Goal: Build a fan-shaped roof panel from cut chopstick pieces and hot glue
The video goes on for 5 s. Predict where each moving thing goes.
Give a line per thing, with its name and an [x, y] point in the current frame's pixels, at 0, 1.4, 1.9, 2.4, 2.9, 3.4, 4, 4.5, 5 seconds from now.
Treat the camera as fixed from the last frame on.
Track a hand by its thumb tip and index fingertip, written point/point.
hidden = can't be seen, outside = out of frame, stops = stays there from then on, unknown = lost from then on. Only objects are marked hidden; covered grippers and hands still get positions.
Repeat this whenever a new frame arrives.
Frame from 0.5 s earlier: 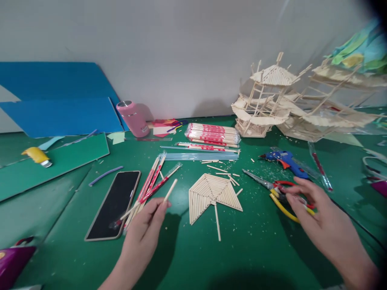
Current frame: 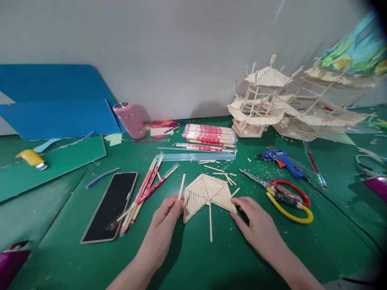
fan-shaped stick roof panel: [209, 196] [205, 206] [205, 208] [205, 205] [205, 200] stops
long bare chopstick piece: [181, 190] [250, 206] stops
left hand: [181, 200]/[185, 206] [197, 216]/[202, 211] unknown
right hand: [235, 211]/[231, 201] [262, 209]/[261, 208] unknown

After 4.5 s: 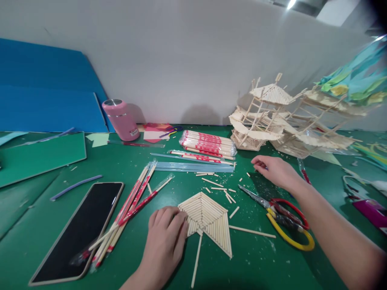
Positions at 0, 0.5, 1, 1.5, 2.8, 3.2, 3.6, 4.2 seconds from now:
long bare chopstick piece: [252, 231] [252, 231] [252, 231] [252, 231] [252, 231] [249, 229] [248, 227] [246, 225]
chopstick pair in red and clear wrapper: [128, 216] [128, 216] [128, 216] [128, 216] [128, 216] [134, 225] [140, 228] [129, 220]
left hand: [184, 223]/[189, 218] [185, 222]/[189, 219] [185, 223]/[189, 221] [185, 224]/[189, 220] [148, 204]/[144, 207] [148, 209]/[145, 208] [150, 215]/[149, 213] [154, 208]/[155, 201]
right hand: [253, 167]/[253, 164] [242, 172]/[241, 167] [239, 178]/[238, 173] [234, 184]/[233, 185] [255, 199]/[250, 195] [262, 235]/[256, 237] [258, 231]/[256, 232] [258, 229]/[255, 232]

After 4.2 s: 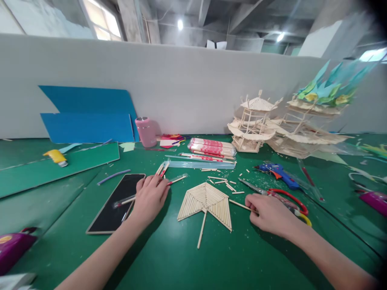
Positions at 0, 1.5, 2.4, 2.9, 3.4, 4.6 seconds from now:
long bare chopstick piece: [245, 207] [218, 227] [207, 218] [191, 216] [187, 209] [188, 209]
left hand: [169, 186]/[170, 183] [202, 227]/[203, 232] [200, 219]/[204, 220] [204, 217]/[207, 216] [201, 206]/[203, 207] [200, 210]/[205, 205]
right hand: [256, 209]/[253, 211] [234, 226]/[227, 224] [219, 215]/[214, 218] [216, 215]/[212, 217] [221, 212]/[216, 210] [219, 210]/[213, 210]

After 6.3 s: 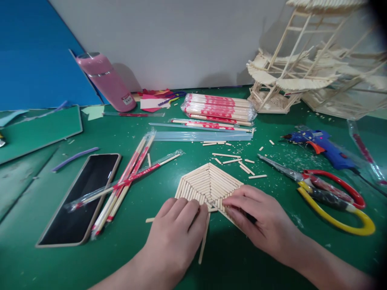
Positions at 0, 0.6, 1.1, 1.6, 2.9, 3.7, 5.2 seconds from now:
left hand: [204, 217]/[208, 210] [205, 211]/[207, 209] [202, 206]/[206, 215] [204, 209]/[206, 212] [203, 212]/[205, 209] [205, 209]/[206, 210] [202, 208]/[207, 216]
right hand: [231, 213]/[221, 208] [230, 215]/[224, 218] [230, 218]/[223, 220] [230, 218]/[220, 217] [232, 210]/[220, 205] [232, 212]/[221, 211] [222, 212]/[215, 199]

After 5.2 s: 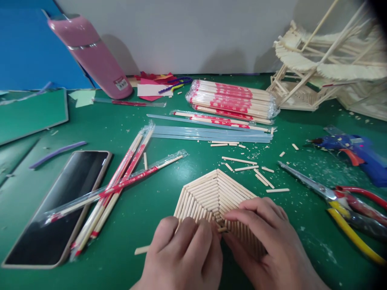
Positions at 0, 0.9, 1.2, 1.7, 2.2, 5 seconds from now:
long bare chopstick piece: [181, 240] [181, 240] [182, 239] [179, 240] [182, 251] [193, 230]
left hand: [210, 234]/[215, 241] [210, 233]/[213, 241] [208, 234]/[211, 242] [207, 236]/[215, 240] [219, 253]/[225, 235] [217, 227]/[225, 248]
right hand: [233, 235]/[226, 220] [232, 235]/[225, 219] [231, 234]/[225, 218] [231, 236]/[221, 227] [238, 247]/[229, 245] unknown

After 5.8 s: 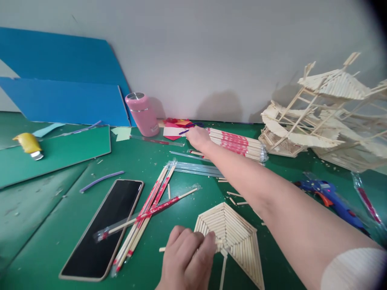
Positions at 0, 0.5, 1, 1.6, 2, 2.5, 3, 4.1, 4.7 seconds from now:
long bare chopstick piece: [187, 247] [188, 244] [204, 271] [204, 271] [204, 269] stops
left hand: [208, 250]/[218, 238] [205, 246]/[214, 236] [229, 281]/[233, 272] [229, 283]/[233, 270] [228, 283]/[235, 267] [228, 276]/[232, 272] [228, 276]/[231, 273] [228, 272]/[233, 263] [228, 270]/[233, 265]

